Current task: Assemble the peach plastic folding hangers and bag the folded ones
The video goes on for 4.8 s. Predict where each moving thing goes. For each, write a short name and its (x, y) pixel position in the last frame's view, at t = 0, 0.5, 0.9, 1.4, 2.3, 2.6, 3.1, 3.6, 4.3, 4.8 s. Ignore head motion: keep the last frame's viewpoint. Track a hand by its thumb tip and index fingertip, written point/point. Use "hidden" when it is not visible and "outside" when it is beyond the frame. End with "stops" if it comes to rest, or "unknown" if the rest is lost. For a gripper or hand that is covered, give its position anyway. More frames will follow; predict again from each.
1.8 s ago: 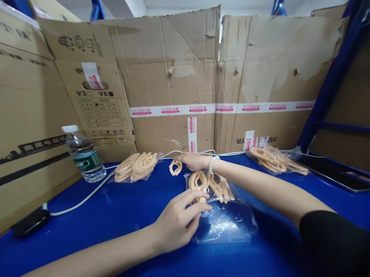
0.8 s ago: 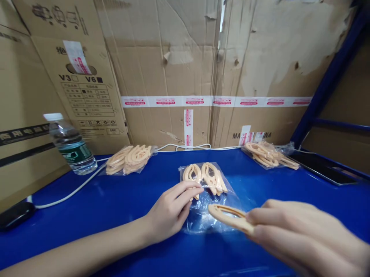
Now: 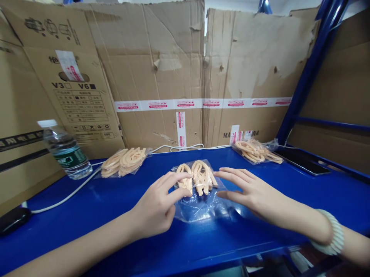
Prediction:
clear bag of folded hangers: (197, 187) (200, 181) (199, 208) (195, 215) (189, 235) (142, 203) (126, 156) stops
left hand: (168, 201)/(192, 197) (177, 195)/(179, 202) (171, 221)/(171, 229) (169, 260)/(179, 248) (132, 257)/(142, 268) (105, 171)/(105, 182) (117, 139)/(113, 136) (173, 177)/(178, 170) (258, 146)/(254, 145) unknown
right hand: (234, 193)/(217, 194) (231, 183)/(232, 188) (237, 205)/(243, 214) (234, 232)/(226, 226) (242, 235)/(232, 244) (164, 157)/(164, 164) (139, 140)/(143, 140) (206, 154)/(205, 157) (269, 141)/(272, 141) (260, 141)/(262, 140)

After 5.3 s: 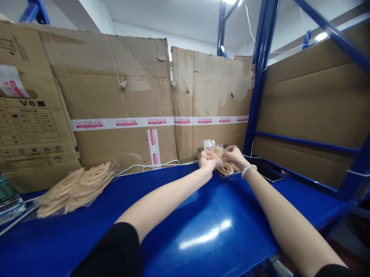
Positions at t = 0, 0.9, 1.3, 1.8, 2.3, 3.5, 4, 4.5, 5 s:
clear plastic bag: (220, 161) (151, 206) (158, 205) (156, 206) (160, 209) (163, 209) (162, 207) (80, 164) (78, 170)
bunch of peach folding hangers: (220, 162) (134, 209) (142, 206) (138, 208) (143, 213) (147, 185) (186, 155) (177, 162) (149, 180)
left hand: (218, 153)/(215, 152) (134, 209)/(141, 194) (136, 217)/(139, 192) (134, 219)/(140, 194) (133, 221)/(142, 196) (132, 219)/(139, 196) (128, 209)/(137, 197) (33, 164)/(32, 155) (101, 192)/(111, 179)
right hand: (221, 150)/(222, 149) (176, 184)/(165, 192) (189, 190)/(180, 203) (156, 201)/(152, 197) (151, 214)/(152, 199) (174, 175)/(170, 173) (191, 149)/(194, 147) (187, 160)/(187, 160) (151, 176)/(151, 172)

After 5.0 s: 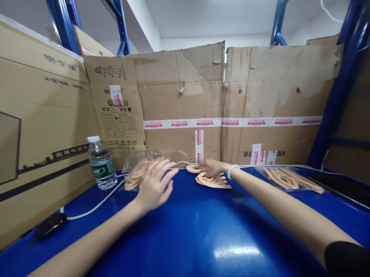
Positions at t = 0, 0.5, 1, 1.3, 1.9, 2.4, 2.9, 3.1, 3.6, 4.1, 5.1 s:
peach folding hanger: hidden (208, 181) (209, 173) (216, 189) (211, 200) (211, 200) (220, 212) (220, 218) (219, 233) (220, 242) (201, 213)
peach hanger end piece: hidden hidden hidden hidden hidden hidden hidden hidden (253, 205) (262, 232) (244, 200)
left hand: (170, 179)/(177, 169) (197, 211)/(204, 196) (201, 194)/(204, 181) (200, 197)/(200, 182) (211, 200)/(207, 194) (204, 196)/(202, 193) (216, 205)/(216, 210) (226, 215)/(221, 218) (222, 218)/(224, 231) (219, 221)/(214, 235) (206, 201)/(206, 186)
right hand: (200, 173)/(199, 169) (221, 191)/(220, 189) (215, 177)/(215, 176) (231, 193)/(229, 192) (230, 199)/(229, 190) (236, 185)/(240, 191) (234, 202)/(243, 202) (232, 207)/(236, 207) (233, 212)/(226, 216) (236, 227)/(231, 230) (235, 207)/(225, 196)

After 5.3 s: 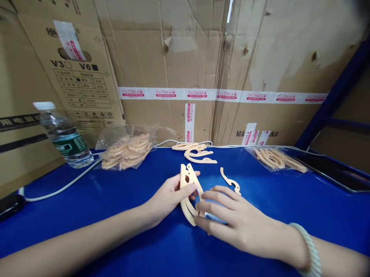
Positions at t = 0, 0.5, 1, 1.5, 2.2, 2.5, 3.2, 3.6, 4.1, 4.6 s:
peach folding hanger: (190, 194) (193, 193) (186, 192) (181, 186) (182, 186) (182, 186) (188, 183) (189, 185) (194, 179) (200, 194)
curved peach hanger arm: hidden hidden (236, 182) (214, 178) (215, 179) (216, 175) (220, 176) stops
left hand: (197, 183)/(199, 174) (198, 182)/(198, 200) (191, 173)/(187, 188) (184, 168)/(183, 183) (187, 171)/(184, 185) (187, 171)/(183, 187) (196, 180)/(194, 177) (195, 180)/(197, 176) (193, 181)/(199, 176) (195, 195)/(196, 195)
right hand: (208, 223)/(196, 220) (211, 200)/(210, 206) (217, 202)/(217, 213) (223, 192)/(220, 198) (229, 186)/(218, 176) (222, 192)/(219, 192) (223, 195)/(215, 189) (217, 210)/(203, 196) (223, 186)/(212, 176) (210, 193)/(208, 204)

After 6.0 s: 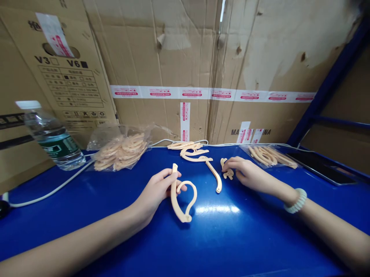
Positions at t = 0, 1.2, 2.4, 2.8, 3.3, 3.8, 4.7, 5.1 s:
peach folding hanger: (177, 200) (187, 201) (184, 177) (178, 173) (174, 171) (175, 172) (173, 175) (174, 170)
curved peach hanger arm: (216, 175) (216, 175) (216, 175) (215, 175) (214, 166) stops
peach hanger hook: hidden (214, 185) (200, 175) (196, 170) stops
left hand: (181, 172)/(182, 176) (204, 214)/(198, 218) (189, 197)/(193, 198) (187, 194)/(189, 195) (184, 190)/(187, 194) (197, 219)/(208, 189) (173, 167)/(180, 166) (188, 159)/(192, 154)
right hand: (238, 172)/(221, 172) (205, 225)/(206, 215) (207, 193)/(199, 188) (216, 189)/(211, 183) (225, 177)/(218, 168) (230, 174)/(226, 171) (216, 182)/(209, 183) (216, 193)/(208, 196)

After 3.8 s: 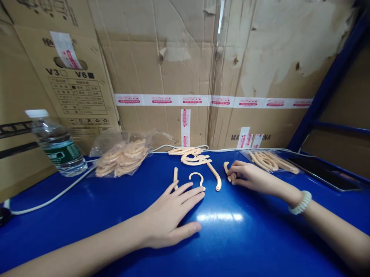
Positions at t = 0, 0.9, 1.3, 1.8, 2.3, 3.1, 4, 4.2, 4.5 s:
peach folding hanger: hidden hidden (188, 154) (188, 152) (185, 148) (204, 199) (195, 193) (197, 201) (202, 206)
left hand: (198, 227)/(208, 196) (174, 173)/(180, 172) (189, 164)/(193, 159) (189, 156)/(189, 152) (185, 151)/(186, 150) (195, 199)/(197, 196) (178, 177)/(180, 184) (184, 182)/(183, 192) (205, 204)/(196, 209)
right hand: (231, 180)/(227, 177) (217, 189)/(210, 189) (216, 200)/(209, 203) (222, 192)/(213, 193) (225, 172)/(220, 164) (211, 193)/(215, 198) (225, 169)/(227, 175) (219, 177)/(220, 175) (213, 194)/(216, 191)

